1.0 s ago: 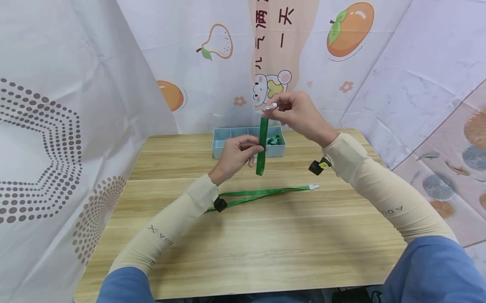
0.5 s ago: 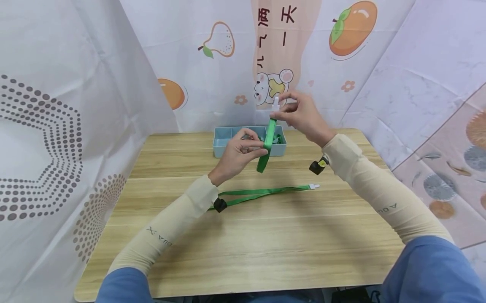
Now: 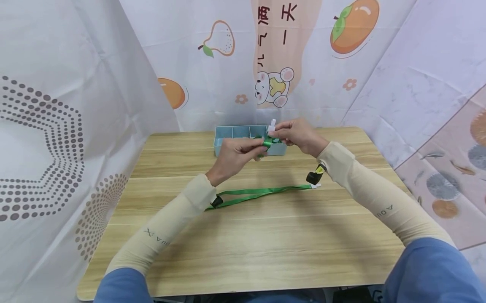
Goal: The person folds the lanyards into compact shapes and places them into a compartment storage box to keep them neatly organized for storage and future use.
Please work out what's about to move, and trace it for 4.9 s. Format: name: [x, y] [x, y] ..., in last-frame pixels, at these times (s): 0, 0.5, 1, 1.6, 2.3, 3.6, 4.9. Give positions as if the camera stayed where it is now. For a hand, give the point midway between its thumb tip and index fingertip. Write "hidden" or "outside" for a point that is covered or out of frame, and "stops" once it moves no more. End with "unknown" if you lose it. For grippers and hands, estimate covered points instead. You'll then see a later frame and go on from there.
green lanyard with white clip: [268, 141] [267, 143] [267, 144] [258, 155] [252, 153] [255, 149] [262, 141]
left hand: [265, 147] [266, 157] [260, 160] [257, 155] [251, 140] [251, 141] [255, 154]
right hand: [268, 133] [269, 134] [270, 132] [271, 136] [255, 140] [257, 134] [261, 123]

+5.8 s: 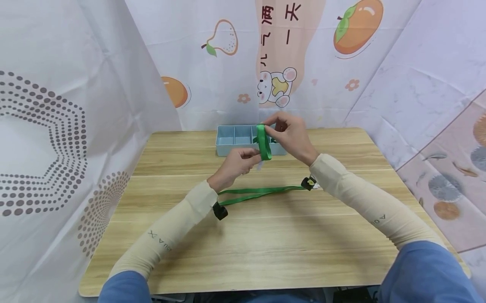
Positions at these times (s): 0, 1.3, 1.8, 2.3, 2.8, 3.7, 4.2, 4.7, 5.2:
green lanyard with white clip: [264, 143] [259, 141] [260, 141] [260, 141] [258, 139] [258, 152] [258, 150] [254, 146] [255, 147]
left hand: [262, 157] [251, 147] [256, 147] [261, 154] [258, 151] [257, 150] [259, 151] [255, 151] [255, 150]
right hand: [261, 126] [267, 124] [266, 124] [264, 125] [260, 138] [259, 148] stops

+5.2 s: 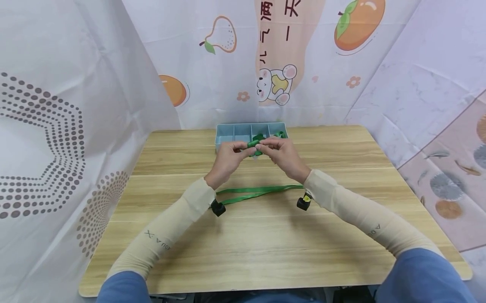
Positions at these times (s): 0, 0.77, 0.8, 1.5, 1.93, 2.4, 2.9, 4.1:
green lanyard with white clip: [254, 146] [254, 156] [254, 155] [260, 151] [259, 150] [255, 146] [249, 134] [237, 139]
left hand: [254, 149] [251, 156] [250, 155] [213, 142] stops
right hand: [255, 146] [254, 155] [254, 155] [260, 151] [258, 151] [254, 147] [248, 133] [238, 138]

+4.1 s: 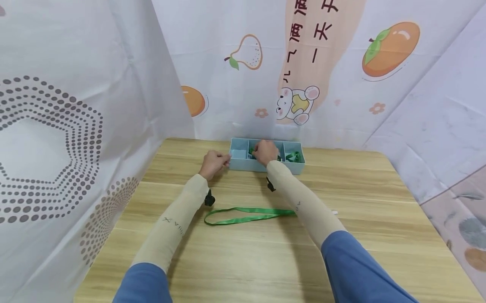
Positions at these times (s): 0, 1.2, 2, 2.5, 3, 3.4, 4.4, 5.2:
green lanyard with white clip: [264, 214] [264, 214] [264, 214] [264, 214] [264, 214] [269, 214] [265, 202] [281, 177]
left hand: [228, 159] [228, 159] [228, 161] [234, 179] [232, 209] [228, 213] [205, 195] [233, 201]
right hand: [253, 153] [254, 149] [276, 166] [293, 188] [309, 206] [315, 213] [320, 205] [327, 133]

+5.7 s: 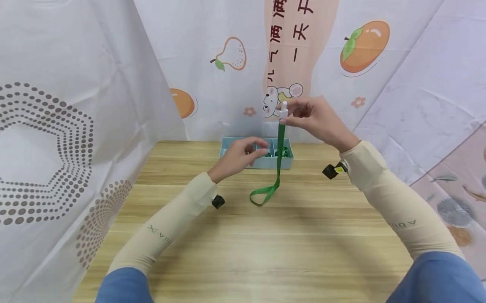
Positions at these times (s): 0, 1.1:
green lanyard with white clip: [279, 165] [270, 139]
right hand: [280, 115] [278, 70]

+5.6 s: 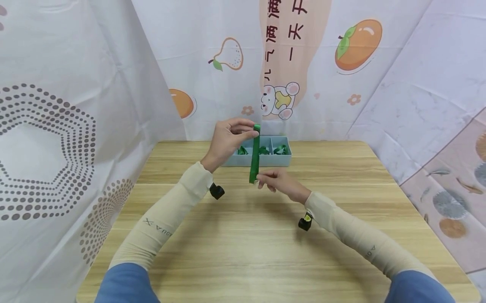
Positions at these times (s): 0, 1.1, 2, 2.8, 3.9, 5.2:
green lanyard with white clip: [255, 153] [256, 151] [265, 148] [263, 145] [263, 147] [260, 155]
left hand: [255, 127] [257, 128] [259, 145] [264, 160] [262, 161] [259, 160]
right hand: [255, 178] [255, 154] [267, 136] [263, 131] [266, 130] [261, 149]

